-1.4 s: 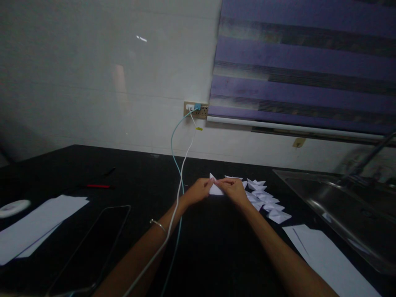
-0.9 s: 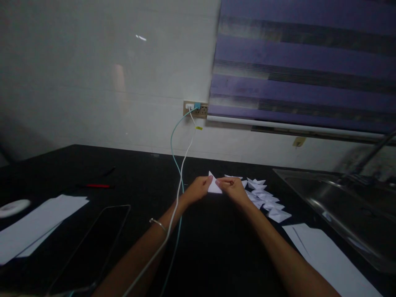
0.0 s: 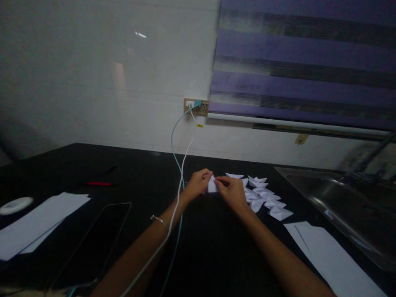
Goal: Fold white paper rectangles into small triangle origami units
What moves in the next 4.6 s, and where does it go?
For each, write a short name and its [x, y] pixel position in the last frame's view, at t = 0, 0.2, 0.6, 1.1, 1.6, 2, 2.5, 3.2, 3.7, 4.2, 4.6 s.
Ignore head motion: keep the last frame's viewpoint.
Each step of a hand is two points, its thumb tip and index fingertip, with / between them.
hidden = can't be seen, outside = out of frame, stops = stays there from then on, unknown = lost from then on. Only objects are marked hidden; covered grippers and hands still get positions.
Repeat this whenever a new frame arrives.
white folded origami paper: [212, 185] [212, 186] [211, 187] [212, 187] [215, 183] [215, 184] [216, 194] [213, 183] [215, 183] [217, 185] [212, 183]
left hand: [213, 173]/[213, 179] [214, 174]/[214, 180] [215, 175]/[214, 181] [216, 176]/[215, 181] [211, 171]/[217, 173] [215, 177]/[214, 183] [218, 187]/[216, 194] [217, 179]/[216, 190] [214, 176]/[217, 195] [215, 175]/[216, 188] [212, 173]/[215, 180]

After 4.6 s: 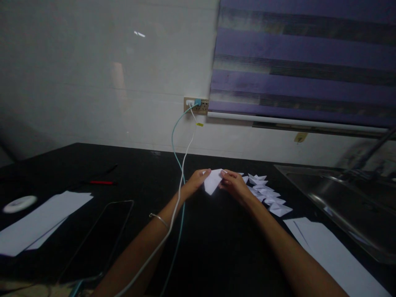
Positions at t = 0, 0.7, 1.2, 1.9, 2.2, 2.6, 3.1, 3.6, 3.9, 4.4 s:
white folded origami paper: [212, 181] [215, 178] [215, 172] [215, 171] [215, 169] [215, 170] [217, 171] [217, 171] [214, 172] [213, 176]
left hand: [212, 171]/[215, 178] [212, 168]/[216, 174] [215, 175]/[213, 162] [211, 175]/[210, 172] [208, 172]/[209, 169] [210, 171]/[212, 172] [210, 169]/[211, 166] [211, 168]/[213, 171] [216, 174]/[216, 177] [215, 177]/[217, 177]
right hand: [220, 174]/[216, 175] [218, 178]/[215, 174] [220, 176]/[217, 175] [221, 176]/[218, 170] [225, 172]/[223, 169] [224, 174]/[223, 172] [226, 170]/[225, 170] [227, 169]/[227, 169] [223, 172]/[224, 172] [221, 174]/[222, 172]

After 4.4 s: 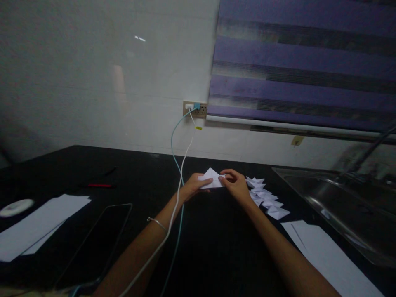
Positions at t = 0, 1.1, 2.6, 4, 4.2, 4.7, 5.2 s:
left hand: [214, 180]/[215, 180] [213, 174]/[215, 186] [213, 175]/[212, 179] [214, 178]/[214, 183] [213, 179]/[216, 180] [212, 182]/[217, 179] [204, 169]/[216, 179]

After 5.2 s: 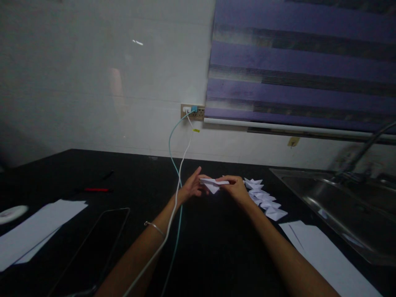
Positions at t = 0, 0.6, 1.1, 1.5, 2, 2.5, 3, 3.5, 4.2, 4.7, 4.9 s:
left hand: [202, 171]/[214, 181] [215, 186]/[213, 196] [215, 186]/[213, 197] [215, 186]/[214, 196] [215, 185]/[214, 195] [215, 187]/[215, 194] [213, 187]/[210, 199] [207, 178]/[204, 189] [209, 180]/[206, 191] [209, 179]/[210, 192] [213, 185]/[213, 195]

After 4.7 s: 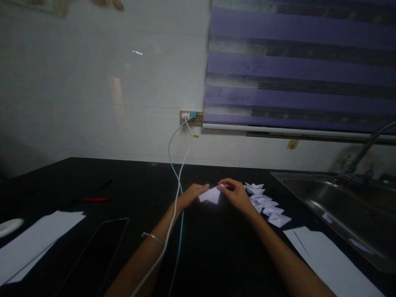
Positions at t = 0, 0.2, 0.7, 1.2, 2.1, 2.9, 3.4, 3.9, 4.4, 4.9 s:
left hand: [209, 185]/[211, 198] [214, 192]/[214, 202] [211, 184]/[213, 199] [211, 185]/[215, 199] [214, 187]/[218, 191] [211, 184]/[215, 184] [217, 190]/[217, 200] [215, 188]/[216, 198] [212, 185]/[213, 195] [214, 187]/[214, 185]

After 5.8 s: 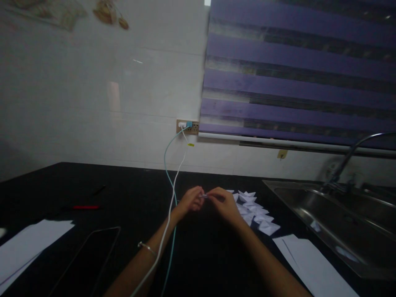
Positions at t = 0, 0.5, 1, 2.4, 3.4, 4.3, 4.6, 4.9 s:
white folded origami paper: [205, 196] [210, 201] [213, 199] [204, 198] stops
left hand: [202, 188]/[204, 195] [208, 199]/[204, 211] [209, 203]/[208, 211] [199, 185]/[208, 203] [211, 199]/[210, 207] stops
right hand: [210, 196]/[207, 196] [212, 200]/[207, 200] [209, 202]/[210, 193] [212, 194]/[210, 191] [212, 195]/[210, 201] [211, 196]/[211, 188] [210, 196]/[212, 191] [215, 192]/[212, 193]

